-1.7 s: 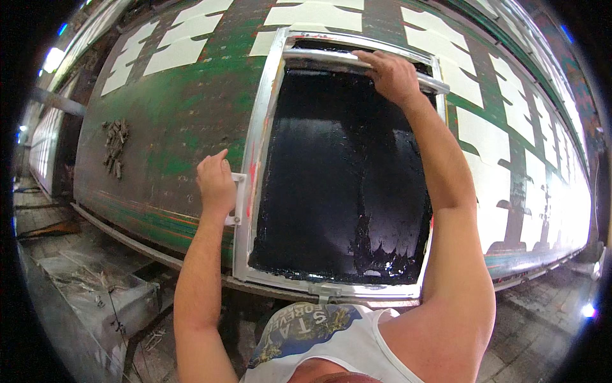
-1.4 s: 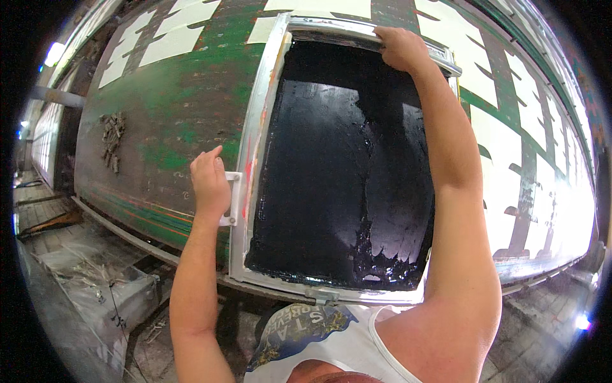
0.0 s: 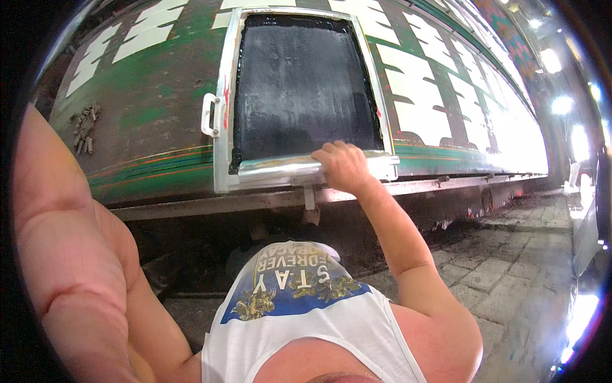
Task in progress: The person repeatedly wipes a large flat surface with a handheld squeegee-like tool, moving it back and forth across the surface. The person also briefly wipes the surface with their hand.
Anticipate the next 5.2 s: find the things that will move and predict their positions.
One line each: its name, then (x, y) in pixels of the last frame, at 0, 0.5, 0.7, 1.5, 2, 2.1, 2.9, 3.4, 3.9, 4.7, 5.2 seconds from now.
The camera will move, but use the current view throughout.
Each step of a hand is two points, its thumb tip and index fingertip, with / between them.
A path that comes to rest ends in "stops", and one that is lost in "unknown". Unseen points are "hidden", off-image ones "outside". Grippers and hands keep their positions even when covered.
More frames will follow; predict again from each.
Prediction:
aluminium screen-printing frame with black inked mesh: (302, 84) (302, 84) (302, 84) (304, 83) (309, 85) (311, 80) (407, 91) (415, 92) (400, 99) (410, 100) (403, 101)
long metal squeegee: (316, 169) (318, 172) (327, 172) (312, 181) (312, 182) (314, 179) (423, 173) (430, 170) (435, 165) (439, 136) (424, 147)
left hand: (271, 310)/(288, 293) (492, 268)/(508, 249) (522, 248)/(532, 232) (203, 116)/(193, 117) (193, 124)/(192, 131) (190, 120)/(191, 126) (331, 107)/(323, 112) (355, 110)/(350, 119) (352, 112)/(344, 119) (358, 110)/(348, 101) (356, 87)/(344, 88)
right hand: (325, 169)/(318, 158) (313, 197)/(314, 168) (341, 185)/(338, 160) (387, 160)/(384, 156) (392, 159)/(387, 156) (397, 157)/(391, 153) (458, 158)/(455, 153) (464, 160)/(461, 155) (453, 174)/(453, 162) (446, 141)/(440, 129) (432, 147)/(421, 135)

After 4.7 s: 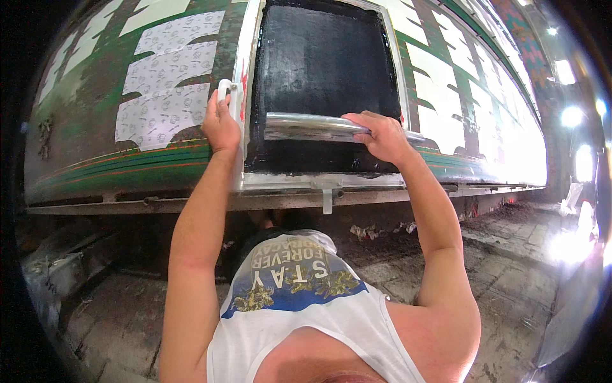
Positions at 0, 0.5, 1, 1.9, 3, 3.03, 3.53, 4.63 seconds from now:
aluminium screen-printing frame with black inked mesh: (325, 77) (325, 79) (323, 78) (320, 68) (325, 80) (324, 82) (330, 80) (356, 74)
long metal squeegee: (342, 128) (323, 142) (319, 127) (327, 0) (329, 99) (330, 105) (330, 172) (317, 176)
left hand: (221, 101)/(217, 91) (226, 72)/(220, 75) (218, 69)/(217, 70) (212, 85)/(211, 75) (219, 75)/(217, 70) (220, 75)/(218, 70) (223, 69)/(217, 65) (202, 111)/(194, 116)
right hand: (357, 136)/(344, 117) (335, 143)/(321, 125) (335, 126)/(319, 111) (338, 5)/outside (342, 101)/(334, 94) (342, 108)/(334, 101) (338, 175)/(332, 161) (392, 141)/(395, 131)

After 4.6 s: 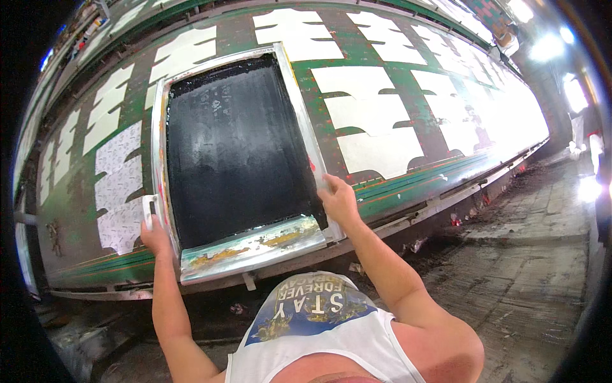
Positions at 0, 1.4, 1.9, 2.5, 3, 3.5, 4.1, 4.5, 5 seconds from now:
aluminium screen-printing frame with black inked mesh: (239, 148) (355, 113) (376, 113) (364, 120) (373, 121) (373, 120) (372, 121) (368, 122) (361, 124)
long metal squeegee: (253, 250) (377, 210) (397, 205) (404, 200) (401, 192) (392, 173) (381, 159) (358, 73) (342, 50)
left hand: (153, 215)/(151, 218) (259, 179)/(257, 178) (290, 175)/(288, 177) (292, 177)/(287, 178) (307, 166)/(299, 170) (292, 171)/(287, 161) (292, 179)/(287, 167) (297, 184)/(284, 176) (299, 190)/(287, 183)
right hand: (318, 191)/(324, 177) (422, 154)/(421, 149) (435, 157)/(433, 150) (425, 212)/(419, 195) (419, 190)/(408, 181) (405, 173)/(388, 161) (395, 156)/(380, 148) (366, 74)/(356, 65) (351, 51)/(340, 45)

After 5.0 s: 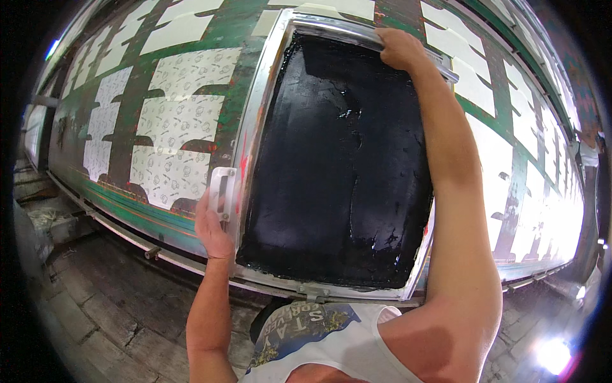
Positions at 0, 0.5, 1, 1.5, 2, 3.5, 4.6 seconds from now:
aluminium screen-printing frame with black inked mesh: (340, 155) (349, 152) (349, 163) (356, 161) (351, 143) (447, 162) (485, 194)
long metal squeegee: (375, 42) (369, 94) (345, 221) (329, 275) (335, 290) (399, 277) (450, 282)
left hand: (209, 207)/(210, 190) (211, 199)/(211, 183) (219, 185)/(219, 171) (230, 177)/(221, 165) (216, 172)/(212, 173) (287, 177)/(285, 177) (394, 216)/(383, 216)
right hand: (386, 49)/(376, 35) (376, 101)/(369, 91) (355, 229)/(346, 215) (335, 282)/(328, 272) (393, 295)/(402, 285) (466, 266)/(467, 255) (490, 272)/(491, 264)

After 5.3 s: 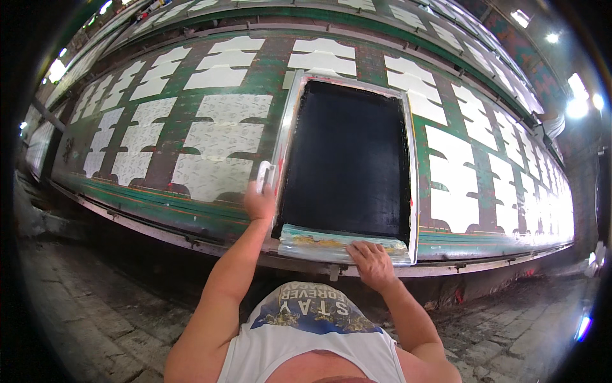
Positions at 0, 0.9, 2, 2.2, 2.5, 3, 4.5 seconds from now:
long metal squeegee: (344, 247) (360, 178) (355, 100) (355, 122) (353, 171) (346, 241) (341, 251)
left hand: (268, 185)/(261, 184) (266, 186)/(263, 185) (259, 193)/(254, 193) (256, 192)/(253, 192) (263, 185)/(257, 181) (264, 179)/(257, 172) (252, 180)/(246, 187)
right hand: (360, 262)/(349, 246) (370, 184)/(363, 176) (362, 103)/(356, 97) (361, 125)/(355, 119) (360, 174)/(354, 166) (354, 243)/(349, 237) (417, 244)/(413, 240)

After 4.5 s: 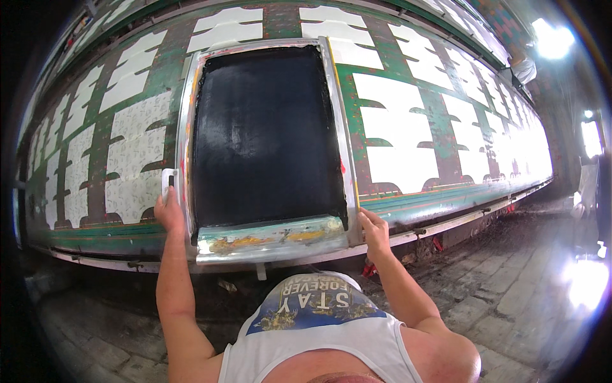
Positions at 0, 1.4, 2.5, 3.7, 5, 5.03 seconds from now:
aluminium screen-printing frame with black inked mesh: (266, 136) (396, 127) (392, 132) (390, 137) stops
long metal squeegee: (272, 240) (405, 215) (409, 212) (401, 196) (383, 69) (384, 71)
left hand: (170, 186)/(169, 194) (320, 170)/(318, 177) (329, 141)/(321, 142) (319, 139)/(314, 137) (323, 161)/(320, 152) (323, 160)/(320, 151)
right hand: (359, 216)/(357, 210) (451, 199)/(449, 192) (421, 225)/(416, 215) (404, 196)/(392, 184) (392, 71)/(386, 65) (392, 73)/(386, 66)

